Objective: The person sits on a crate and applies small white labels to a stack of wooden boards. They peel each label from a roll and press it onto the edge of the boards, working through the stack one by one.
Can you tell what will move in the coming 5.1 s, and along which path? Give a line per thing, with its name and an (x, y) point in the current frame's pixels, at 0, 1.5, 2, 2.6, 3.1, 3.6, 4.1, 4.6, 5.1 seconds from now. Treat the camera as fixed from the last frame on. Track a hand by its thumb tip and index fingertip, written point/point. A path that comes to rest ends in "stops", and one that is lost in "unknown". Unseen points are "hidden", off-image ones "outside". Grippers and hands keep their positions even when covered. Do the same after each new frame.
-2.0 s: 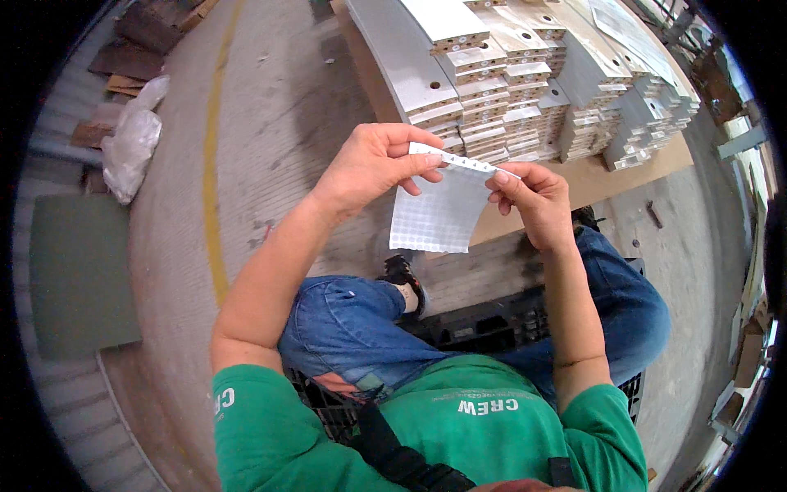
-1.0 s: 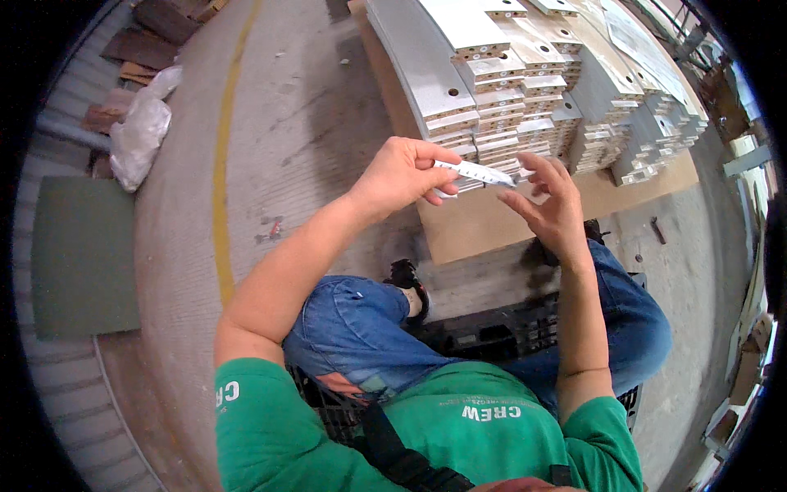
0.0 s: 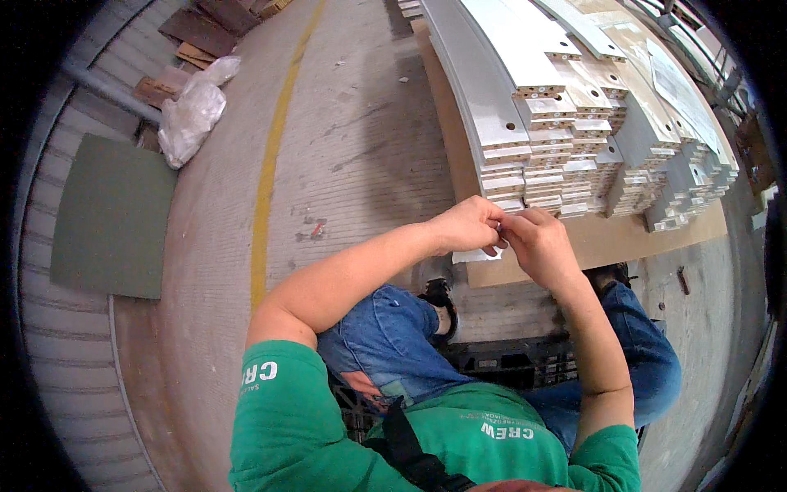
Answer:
white sheet of small round stickers: (476, 252) (477, 239) (480, 239) (482, 240) (482, 240) (484, 239) (493, 229) (491, 220) (494, 218)
left hand: (496, 238)/(515, 235) (481, 230)/(487, 221) (481, 234)/(489, 224) (482, 235)/(491, 225) (483, 237)/(491, 227) (484, 236)/(492, 226) (495, 220)/(495, 207) stops
right hand: (511, 235)/(508, 225) (548, 180)/(556, 181) (543, 189)/(548, 188) (550, 194)/(558, 193) (555, 196)/(563, 194) (546, 197)/(555, 191) (557, 213)/(534, 223) (547, 199)/(540, 205) (546, 197)/(543, 195)

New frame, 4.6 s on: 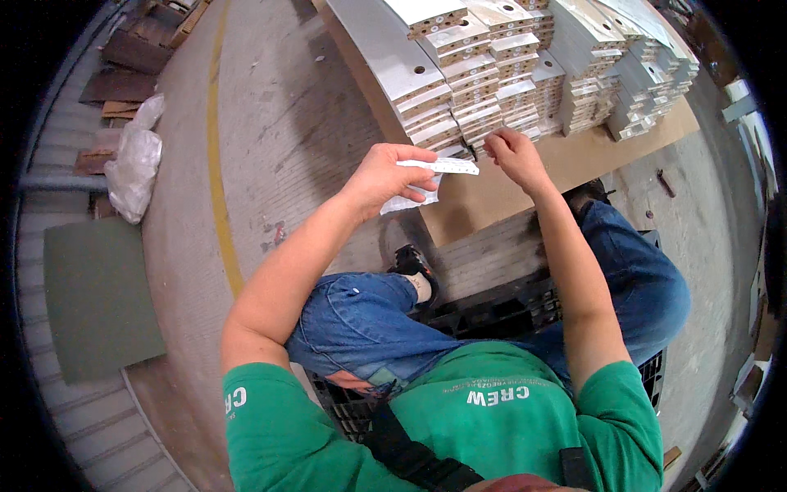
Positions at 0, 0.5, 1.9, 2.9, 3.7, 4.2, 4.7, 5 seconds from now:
white sheet of small round stickers: (428, 176) (431, 172) (430, 180) (436, 180) (439, 181) (440, 182) (436, 168) (448, 168)
right hand: (488, 134)/(483, 142) (487, 132)/(483, 130) (488, 137)/(486, 138) (487, 140)/(491, 136) (492, 146)/(500, 138) (497, 144)/(506, 137) (496, 153)/(470, 165) (493, 142)/(467, 147)

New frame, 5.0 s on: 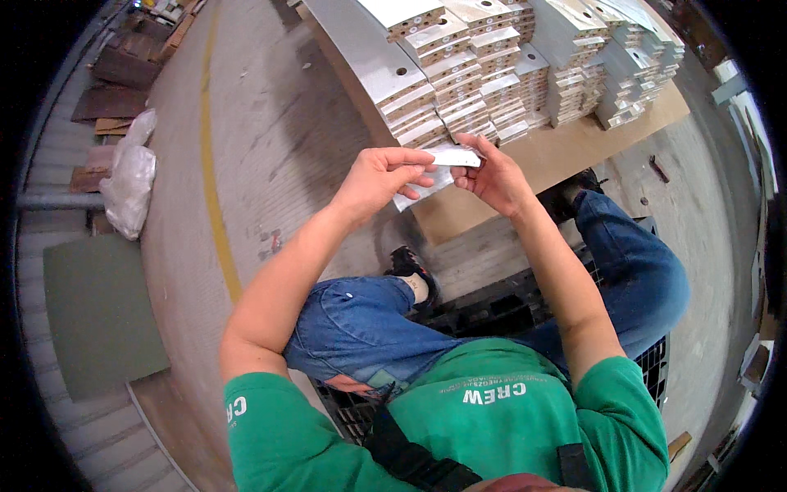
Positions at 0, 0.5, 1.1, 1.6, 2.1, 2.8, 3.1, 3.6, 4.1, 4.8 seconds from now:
white sheet of small round stickers: (439, 167) (405, 166) (390, 171) (387, 180) (383, 178) (375, 183) (379, 180) (381, 180) (386, 177) (379, 172)
left hand: (421, 168)/(432, 157) (446, 166)/(456, 180) (429, 149)/(445, 180) (430, 157)/(444, 187) (433, 162)/(441, 189) (418, 160)/(427, 188) (425, 163)/(433, 193) (427, 162)/(436, 192) (431, 164)/(440, 189) (428, 159)/(438, 182)
right hand: (483, 139)/(457, 145) (467, 141)/(446, 150) (450, 177)/(446, 168) (446, 184)/(446, 179) (446, 185)/(445, 178) (485, 150)/(482, 150) (483, 147)/(484, 148) (492, 147)/(499, 144) (484, 148)/(490, 144) (448, 181)/(448, 176)

